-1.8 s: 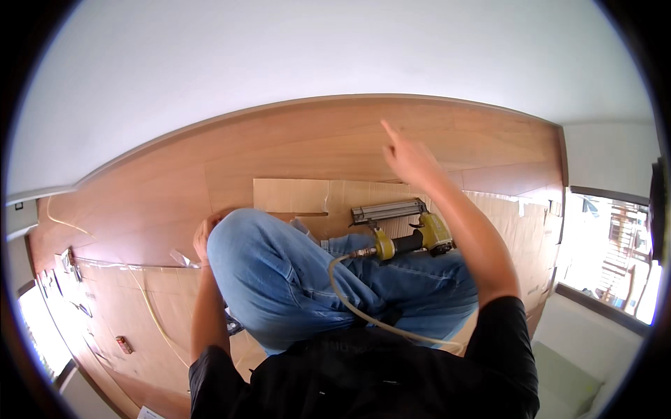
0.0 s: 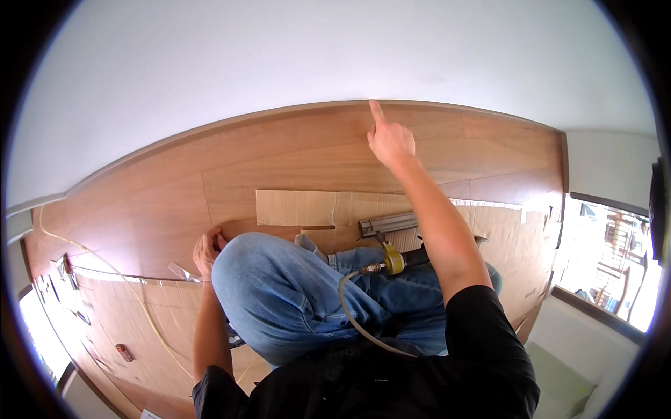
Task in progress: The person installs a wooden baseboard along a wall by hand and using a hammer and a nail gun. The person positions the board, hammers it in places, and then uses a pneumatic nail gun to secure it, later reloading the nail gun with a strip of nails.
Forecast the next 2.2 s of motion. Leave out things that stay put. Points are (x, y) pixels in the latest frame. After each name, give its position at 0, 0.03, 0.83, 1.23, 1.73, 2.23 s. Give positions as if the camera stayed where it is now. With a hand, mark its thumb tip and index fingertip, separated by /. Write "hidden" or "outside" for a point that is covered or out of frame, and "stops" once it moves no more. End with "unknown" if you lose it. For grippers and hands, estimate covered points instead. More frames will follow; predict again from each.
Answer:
yellow and black pneumatic nail gun with air hose: (401, 245) (401, 245) (395, 243) (406, 227) (299, 304) (53, 313)
black and silver plastic pouch: (234, 336) (234, 336) (234, 336) (220, 368) (224, 384) (228, 398)
left hand: (219, 235)/(218, 230) (219, 235)/(218, 230) (202, 273)/(195, 266) (221, 355)/(216, 352) (150, 334)/(147, 337) (156, 336)/(148, 338)
right hand: (375, 131)/(375, 106) (375, 130)/(376, 105) (430, 252)/(416, 232) (426, 239)/(422, 222) (380, 274)/(386, 254) (76, 316)/(67, 301)

